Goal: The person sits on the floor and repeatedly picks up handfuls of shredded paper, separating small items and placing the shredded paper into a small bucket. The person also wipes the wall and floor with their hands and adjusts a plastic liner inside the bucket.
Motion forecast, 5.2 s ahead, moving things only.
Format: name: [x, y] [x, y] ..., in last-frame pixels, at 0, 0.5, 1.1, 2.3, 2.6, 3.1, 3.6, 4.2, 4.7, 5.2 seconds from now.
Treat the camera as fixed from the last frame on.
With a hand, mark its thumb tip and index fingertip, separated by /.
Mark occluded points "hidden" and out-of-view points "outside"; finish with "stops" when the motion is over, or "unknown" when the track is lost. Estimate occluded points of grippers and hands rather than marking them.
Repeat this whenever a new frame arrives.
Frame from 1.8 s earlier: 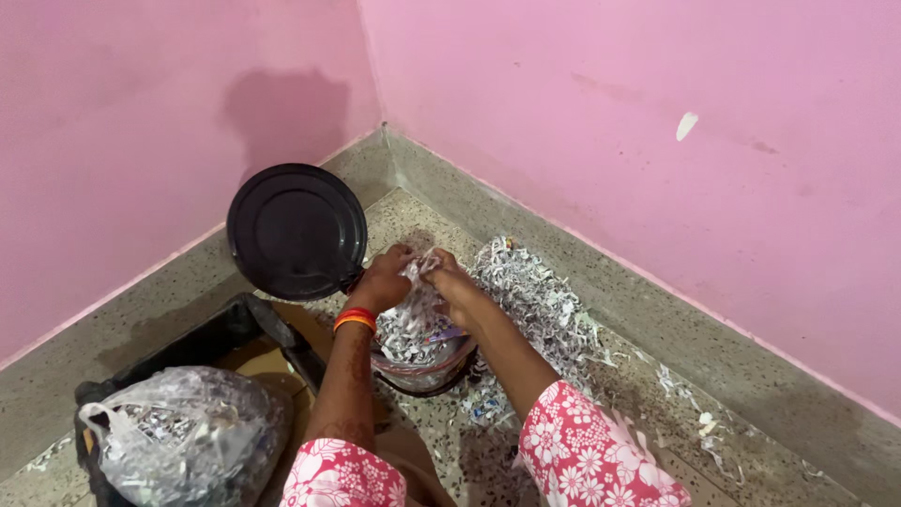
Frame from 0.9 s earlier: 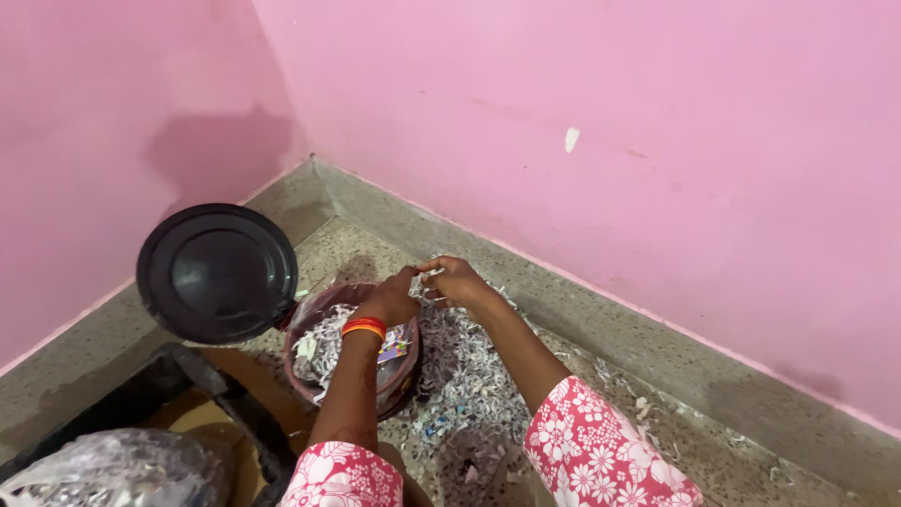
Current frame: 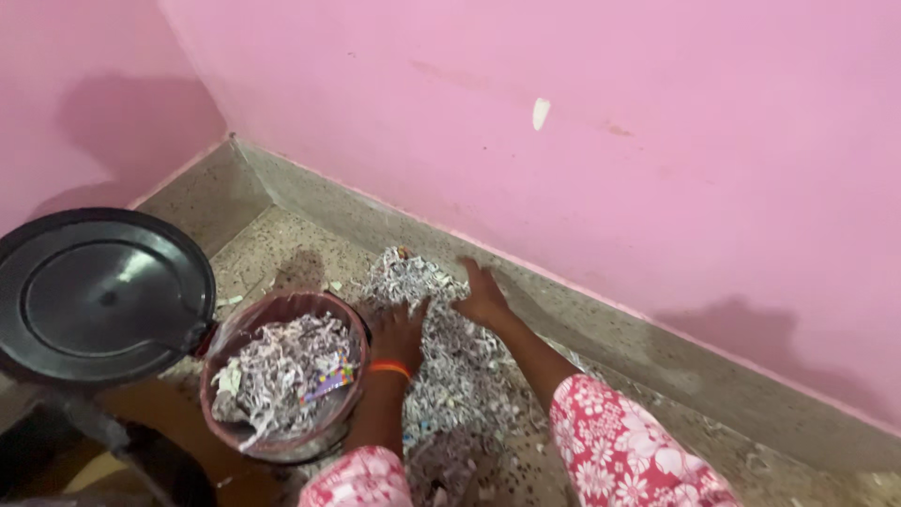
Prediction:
handful of shredded paper: hidden [436, 355] [439, 340] [413, 242] [405, 246] [407, 246] [419, 251] [441, 248] [437, 240] [438, 239]
left hand: [411, 337]/[425, 293] [425, 384]/[391, 351] [442, 357]/[422, 326] [387, 271]/[387, 244] [393, 263]/[383, 240] [415, 268]/[405, 236] [378, 257]/[372, 218] [421, 259]/[413, 238] [437, 246]/[425, 228] [434, 241]/[425, 230]
right hand: [450, 305]/[460, 259] [457, 381]/[457, 328] [456, 350]/[447, 324] [462, 258]/[470, 220] [402, 281]/[407, 221] [422, 281]/[400, 247] [467, 269]/[444, 227] [453, 266]/[452, 222] [437, 239]/[425, 217] [438, 244]/[428, 230]

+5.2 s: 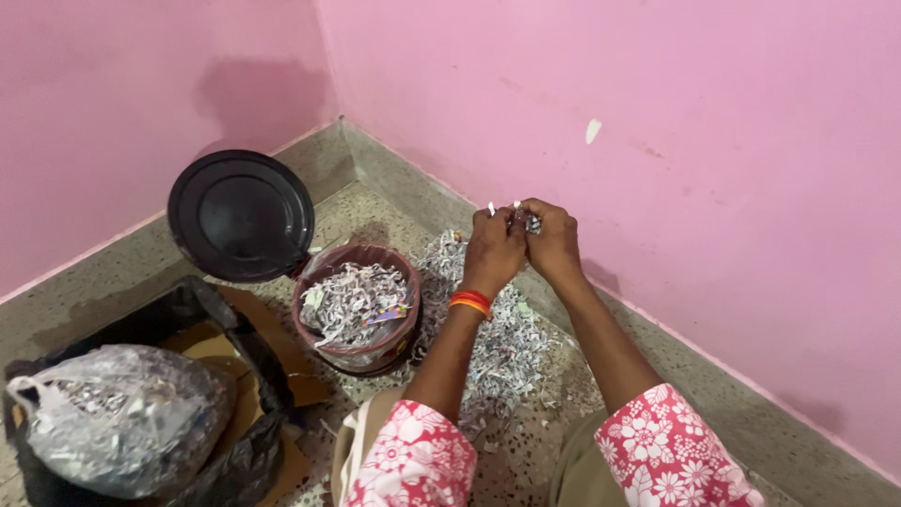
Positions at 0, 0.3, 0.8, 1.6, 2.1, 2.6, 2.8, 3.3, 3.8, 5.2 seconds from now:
handful of shredded paper: [522, 220] [547, 228] [566, 244] [546, 239] [499, 242] [439, 249] [409, 256] hidden hidden hidden
left hand: [519, 221]/[511, 212] [513, 209]/[507, 206] [564, 278]/[540, 195] [497, 234]/[507, 219] [481, 243]/[486, 239] [418, 227]/[418, 244] [384, 248]/[381, 241] [379, 281]/[377, 241] [427, 276]/[426, 237] [478, 301]/[478, 245]
right hand: [522, 223]/[516, 211] [556, 231]/[567, 194] [573, 245]/[570, 225] [579, 242]/[580, 224] [499, 254]/[501, 238] [435, 264]/[432, 242] [412, 270]/[410, 253] [343, 357]/[350, 318] [442, 321]/[453, 287] [485, 301]/[487, 269]

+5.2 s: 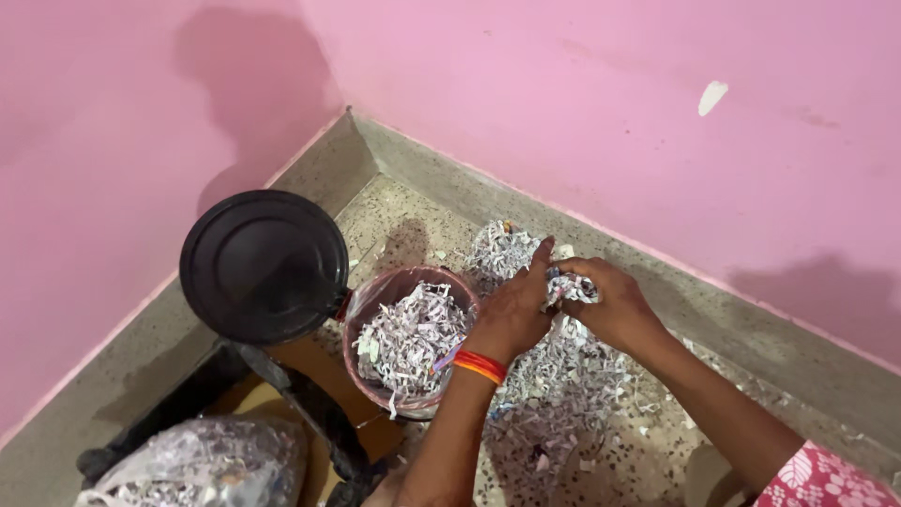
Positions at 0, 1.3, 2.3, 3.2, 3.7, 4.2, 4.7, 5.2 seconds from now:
handful of shredded paper with blue scrap: [569, 287] [556, 254] [527, 211] [526, 232] [539, 217] [546, 222] [597, 207] [553, 225]
left hand: [553, 312]/[542, 244] [534, 285]/[539, 204] [488, 221]/[482, 190] [507, 244]/[496, 219] [537, 237]/[509, 185] [537, 253]/[534, 214] [475, 226]/[476, 213] [492, 198]/[495, 195]
right hand: [560, 309]/[555, 270] [575, 290]/[549, 238] [564, 241]/[569, 212] [517, 268]/[525, 203] [539, 234]/[532, 199] [543, 227]/[545, 191] [594, 206]/[595, 184] [540, 231]/[585, 212]

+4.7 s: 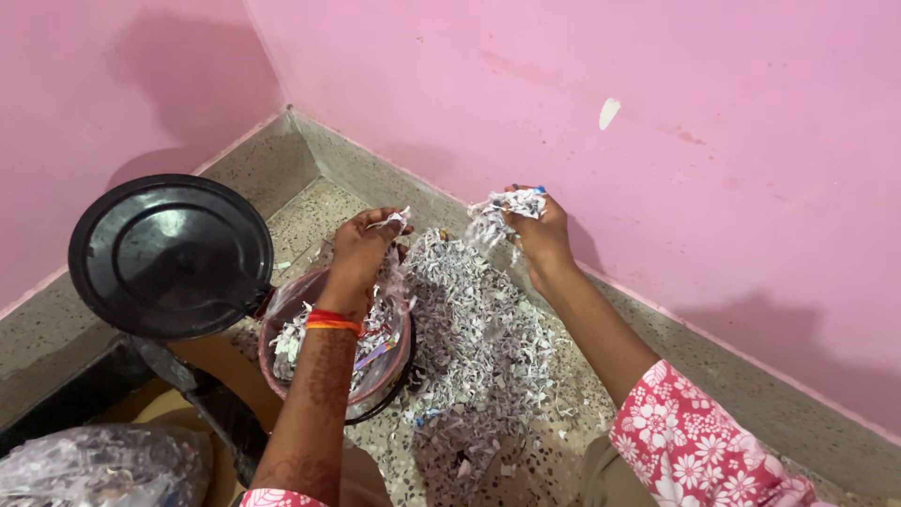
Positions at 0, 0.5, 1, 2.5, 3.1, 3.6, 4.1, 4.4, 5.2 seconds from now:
handful of shredded paper with blue scrap: [507, 211] [468, 226] [491, 220] hidden hidden hidden hidden hidden hidden
handful of shredded paper: hidden hidden hidden hidden hidden hidden [478, 315] [479, 283] [453, 281]
left hand: [395, 224]/[398, 213] [411, 198]/[419, 198] [436, 217]/[448, 213] [453, 235]/[448, 218] [454, 280]/[445, 237] [430, 284]/[427, 233] [418, 294]/[414, 237] [389, 291]/[376, 241] [258, 310]/[252, 281]
right hand: [503, 209]/[506, 191] [453, 230]/[499, 217] [471, 225]/[472, 217] [507, 203]/[478, 211] [463, 276]/[461, 281] [467, 329]/[466, 280] [484, 327]/[476, 309] [478, 298]/[470, 280] [449, 301]/[440, 281]

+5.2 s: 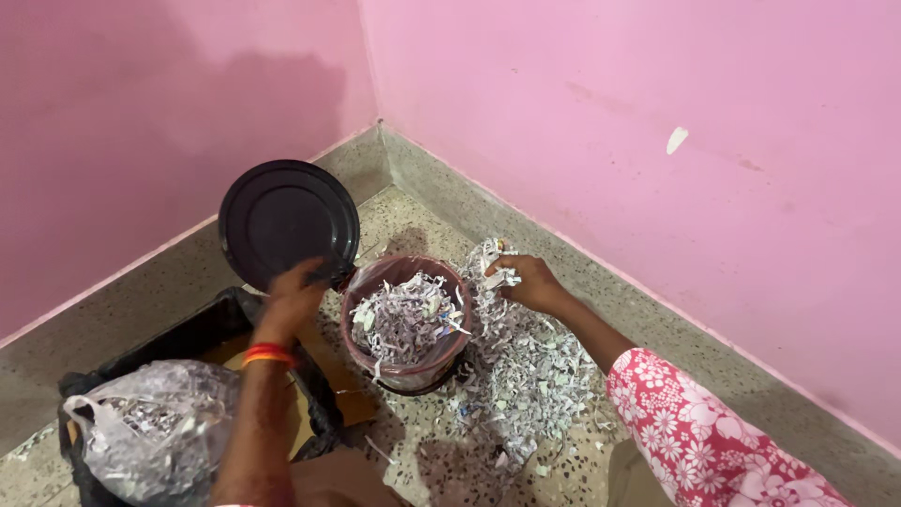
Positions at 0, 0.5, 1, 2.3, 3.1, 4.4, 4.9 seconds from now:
handful of shredded paper: [501, 277] [518, 281] [535, 285] [589, 227] [605, 228] [546, 211] [432, 230]
left hand: [326, 279]/[324, 253] [587, 273]/[628, 266] [684, 278]/[710, 283] [585, 228]/[580, 209] [599, 226]/[596, 214] [533, 210]/[528, 199] [411, 236]/[409, 226]
right hand: [495, 296]/[489, 276] [512, 296]/[501, 280] [538, 303]/[526, 283] [580, 242]/[587, 211] [611, 233]/[617, 219] [555, 210]/[556, 206] [432, 228]/[440, 213]

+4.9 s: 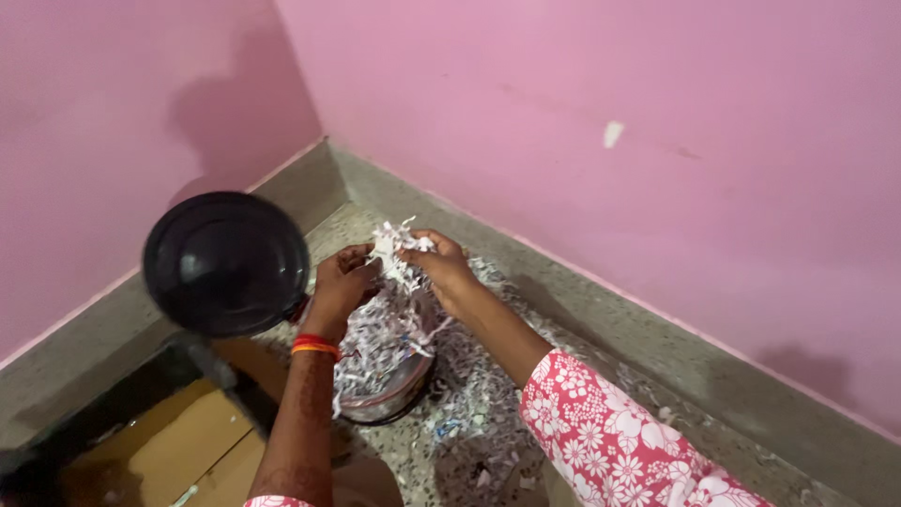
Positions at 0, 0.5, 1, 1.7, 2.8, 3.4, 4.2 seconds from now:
handful of shredded paper: [398, 253] [358, 291] [370, 321] [353, 314] [350, 320] [352, 318] [373, 327]
left hand: [377, 263]/[374, 251] [331, 300]/[335, 282] [323, 322]/[319, 291] [268, 343]/[241, 291] [293, 321]/[269, 278] [311, 329]/[291, 286] [326, 329]/[312, 287]
right hand: [398, 252]/[405, 235] [360, 286]/[368, 265] [395, 362]/[393, 290] [356, 345]/[356, 310] [356, 347]/[358, 307] [364, 343]/[361, 315] [398, 382]/[377, 339]

